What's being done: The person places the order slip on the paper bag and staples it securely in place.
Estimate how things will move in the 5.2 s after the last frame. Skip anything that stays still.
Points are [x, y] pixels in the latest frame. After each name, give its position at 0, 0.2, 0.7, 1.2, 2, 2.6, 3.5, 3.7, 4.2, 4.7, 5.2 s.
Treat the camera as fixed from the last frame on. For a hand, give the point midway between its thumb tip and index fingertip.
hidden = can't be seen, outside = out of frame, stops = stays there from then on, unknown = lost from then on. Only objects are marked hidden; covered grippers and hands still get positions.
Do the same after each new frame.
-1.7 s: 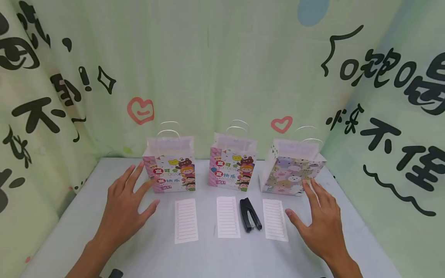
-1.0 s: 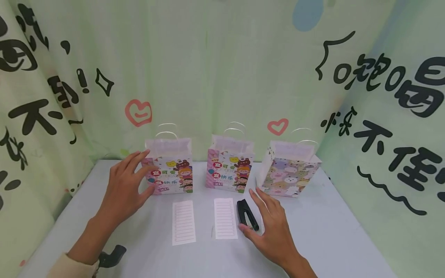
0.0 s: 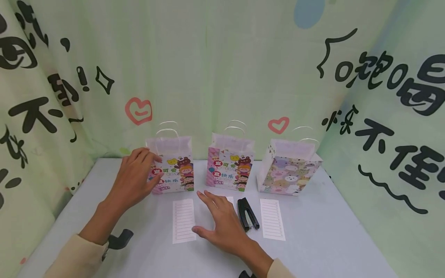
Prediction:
white lined order slip: [184, 221] [184, 221] [184, 221] [182, 222] [185, 218] [181, 192] [172, 180] [173, 179] [173, 174] stops
right hand: [201, 208] [195, 209] [190, 213] [190, 217] [192, 212] [189, 190] [180, 177] [183, 176] [213, 184] [240, 192] [250, 201]

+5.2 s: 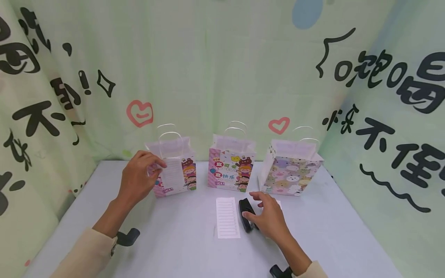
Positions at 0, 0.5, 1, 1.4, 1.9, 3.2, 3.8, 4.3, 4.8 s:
black stapler: [247, 213] [247, 213] [245, 211] [239, 205] [225, 193] [193, 169] [184, 156] [175, 155] [172, 154]
right hand: [252, 201] [250, 208] [248, 214] [241, 206] [226, 196] [195, 172] [183, 159] [176, 158] [174, 158]

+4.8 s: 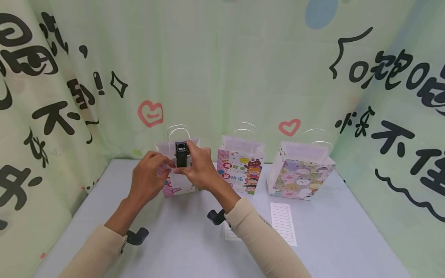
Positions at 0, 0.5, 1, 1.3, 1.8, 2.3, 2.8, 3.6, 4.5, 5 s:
black stapler: [181, 154] [183, 155] [189, 153] [200, 150] [214, 164] [229, 181] [245, 194] [258, 217] [257, 217] [269, 224]
left hand: [178, 167] [179, 168] [179, 167] [179, 167] [179, 167] [179, 167] [179, 167] [178, 168] [192, 165] [224, 164]
right hand: [183, 158] [184, 157] [188, 156] [198, 154] [212, 166] [229, 181] [246, 191] [258, 214] [255, 209] [242, 208]

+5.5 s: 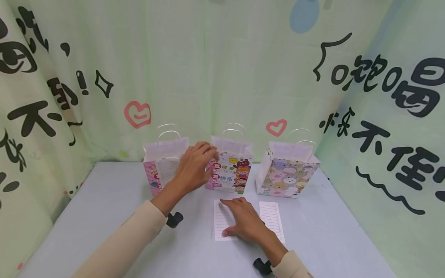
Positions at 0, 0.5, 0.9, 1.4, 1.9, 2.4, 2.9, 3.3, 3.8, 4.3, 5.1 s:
white lined order slip: [223, 219] [223, 221] [222, 217] [224, 214] [210, 226] [202, 231] [206, 232] [208, 230] [217, 215] [228, 190] [232, 176]
right hand: [227, 215] [226, 215] [225, 211] [227, 208] [223, 216] [216, 214] [213, 216] [217, 213] [230, 201] [239, 181] [240, 166]

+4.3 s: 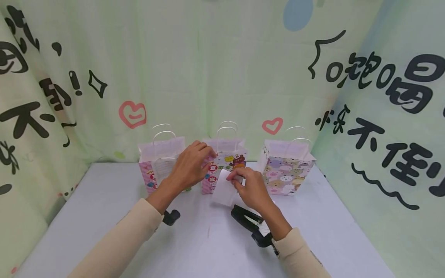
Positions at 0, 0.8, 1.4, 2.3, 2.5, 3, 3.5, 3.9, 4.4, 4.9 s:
white lined order slip: [225, 189] [228, 175] [225, 173] stops
right hand: [235, 180] [236, 165] [233, 166] [232, 162] [238, 164] [247, 181] [247, 198] [244, 208] [242, 214] [243, 216]

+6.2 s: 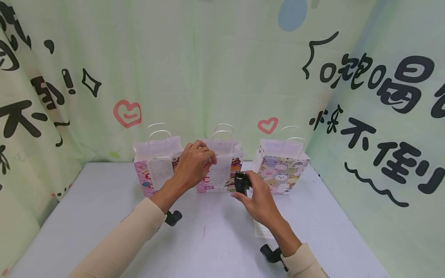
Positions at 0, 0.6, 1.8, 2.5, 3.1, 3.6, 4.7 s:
black stapler: [242, 184] [241, 171] [238, 153] [230, 151] [227, 153] [227, 155] [242, 150]
right hand: [241, 183] [241, 172] [236, 155] [229, 154] [227, 156] [227, 157] [241, 150]

